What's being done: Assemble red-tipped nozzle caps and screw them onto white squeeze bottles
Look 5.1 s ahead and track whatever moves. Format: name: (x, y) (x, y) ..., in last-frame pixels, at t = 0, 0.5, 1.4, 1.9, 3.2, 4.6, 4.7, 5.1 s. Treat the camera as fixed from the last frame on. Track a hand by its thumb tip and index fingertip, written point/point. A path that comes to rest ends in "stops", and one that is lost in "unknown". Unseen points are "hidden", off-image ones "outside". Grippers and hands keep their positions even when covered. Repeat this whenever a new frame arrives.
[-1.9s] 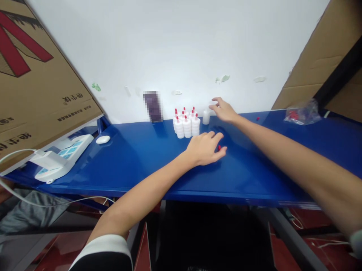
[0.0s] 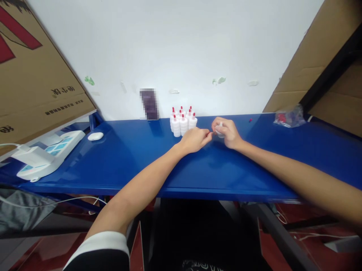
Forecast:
white squeeze bottle: (220, 131) (219, 135) (221, 134) (215, 133) (216, 133) (216, 135) (217, 135) (214, 135)
small red tip: (212, 132) hidden hidden (212, 121) hidden hidden hidden hidden
left hand: (212, 134)/(206, 142) (215, 129)/(215, 140) (218, 141)/(209, 147) (218, 127)/(215, 135) (213, 130)/(205, 140) (217, 131)/(210, 139) stops
right hand: (215, 128)/(216, 134) (210, 127)/(213, 135) (215, 127)/(220, 137) (209, 129)/(207, 128) (209, 132)/(216, 137) (210, 134)/(217, 137) (210, 135)/(214, 137) (208, 136)/(205, 125)

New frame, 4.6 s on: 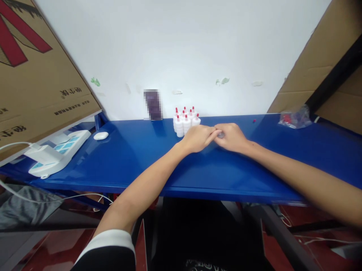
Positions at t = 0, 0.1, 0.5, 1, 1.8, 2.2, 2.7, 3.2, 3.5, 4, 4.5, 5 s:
white squeeze bottle: (220, 135) (220, 135) (217, 136) (198, 143) (204, 145) stops
white nozzle cap: hidden hidden hidden (224, 125) (222, 124) (221, 132) (212, 131) (216, 138) (217, 137) (218, 139) (218, 136) (214, 138)
left hand: (221, 131)/(213, 140) (221, 132)/(213, 140) (220, 129)/(212, 142) (205, 131)/(188, 137) (207, 125)/(195, 136) (206, 126)/(201, 136) (206, 128)/(200, 138) (211, 131)/(202, 140) (212, 129)/(203, 140) (214, 130)/(204, 141) (214, 132)/(209, 142) (212, 133)/(207, 143)
right hand: (214, 135)/(221, 138) (213, 135)/(218, 137) (211, 136)/(208, 126) (220, 131)/(218, 120) (218, 127)/(216, 127) (217, 128)/(220, 137) (207, 135)/(206, 130) (210, 142)/(211, 141) (210, 140)/(212, 140) (212, 143)/(209, 142) (211, 139)/(215, 141) (206, 142)/(211, 144)

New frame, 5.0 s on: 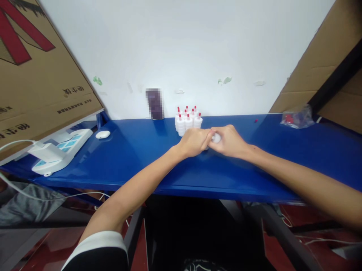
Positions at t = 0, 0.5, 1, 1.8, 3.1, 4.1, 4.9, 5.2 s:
white nozzle cap: (216, 138) (218, 134) (216, 131) (213, 129) (224, 132) (218, 134) stops
left hand: (214, 132)/(208, 142) (217, 130)/(207, 138) (212, 125)/(201, 136) (208, 120)/(201, 133) (213, 131)/(199, 140) (206, 125)/(204, 123) (210, 124)/(208, 123) (211, 126)/(212, 127)
right hand: (208, 141)/(212, 143) (209, 138)/(215, 137) (209, 137)/(210, 133) (207, 135)/(209, 131) (216, 134)/(220, 133) (214, 136)/(213, 135) (214, 129)/(215, 133) (212, 130)/(213, 130)

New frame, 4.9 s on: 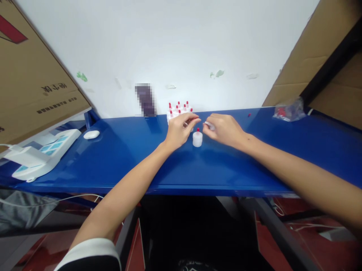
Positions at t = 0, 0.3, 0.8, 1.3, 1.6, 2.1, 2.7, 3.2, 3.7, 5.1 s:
white nozzle cap: (210, 126) (210, 128) (209, 129) (211, 130) (214, 131) (207, 128) (200, 124) (206, 124) (211, 124) hidden
small red tip: hidden (201, 124) (203, 125) hidden hidden hidden hidden hidden hidden (210, 121)
left hand: (201, 120)/(199, 120) (202, 123)/(203, 123) (205, 127)/(204, 126) (205, 129)/(208, 126) (207, 133)/(210, 131) (207, 135)/(211, 131) (196, 118)/(196, 120) (203, 125)/(203, 125) (208, 128)/(203, 125) (200, 127)/(209, 122)
right hand: (206, 125)/(208, 129) (204, 126)/(205, 126) (205, 129)/(205, 128) (203, 133)/(206, 133) (203, 134)/(211, 137) (208, 133)/(211, 138) (204, 129)/(201, 126) (209, 131)/(203, 127) (207, 124)/(200, 123) (205, 124)/(204, 124)

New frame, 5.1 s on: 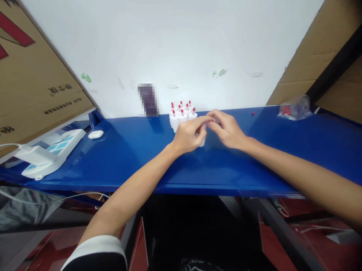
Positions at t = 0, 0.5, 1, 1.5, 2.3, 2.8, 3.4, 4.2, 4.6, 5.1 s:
white squeeze bottle: (202, 141) (202, 141) (202, 141) (200, 137) (199, 135) (202, 131) (192, 142) (189, 139) (193, 141) (196, 138)
white nozzle cap: hidden (208, 118) (199, 123) hidden hidden hidden hidden hidden hidden hidden
small red tip: (200, 129) (200, 129) (200, 125) (200, 122) hidden hidden hidden hidden (209, 138) (209, 138)
small red tip: (213, 120) (206, 123) (204, 116) hidden hidden hidden hidden hidden hidden hidden
left hand: (203, 126)/(212, 121) (187, 126)/(196, 128) (183, 126)/(192, 127) (199, 127)/(201, 122) (207, 137)/(205, 134) (206, 131)/(206, 127) (206, 134)/(206, 138) (203, 132)/(202, 141) (209, 122)/(202, 141) (204, 118)/(202, 142)
right hand: (207, 123)/(206, 124) (206, 122)/(202, 117) (201, 121)/(192, 118) (209, 119)/(203, 123) (205, 127)/(212, 133) (207, 116)/(212, 129) (201, 126)/(206, 139) (207, 139)/(215, 139) (206, 129)/(219, 140) (206, 128)/(212, 135)

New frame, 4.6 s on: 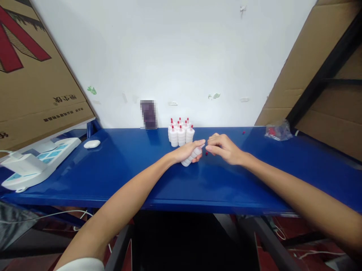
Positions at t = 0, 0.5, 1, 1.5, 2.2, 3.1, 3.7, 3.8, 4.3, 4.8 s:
white squeeze bottle: (191, 157) (194, 154) (198, 155) (194, 147) (195, 146) (194, 148) (185, 152) (186, 153) (191, 147) (188, 147)
small red tip: hidden hidden (207, 151) (201, 144) (199, 145) hidden hidden hidden hidden (208, 152)
left hand: (206, 139)/(199, 157) (202, 135)/(200, 157) (209, 154)/(202, 158) (204, 149)/(197, 150) (199, 148)/(197, 148) (198, 149)/(194, 148) (193, 153)/(186, 156) (194, 154)/(187, 156) (201, 147)/(193, 151) (199, 145)/(192, 151)
right hand: (204, 146)/(215, 156) (203, 145)/(209, 151) (209, 135)/(213, 139) (207, 132)/(213, 136) (200, 145)/(203, 147) (196, 146)/(203, 150) (210, 143)/(209, 146) (209, 144)/(204, 144) (208, 147)/(209, 148) (212, 152)/(206, 154)

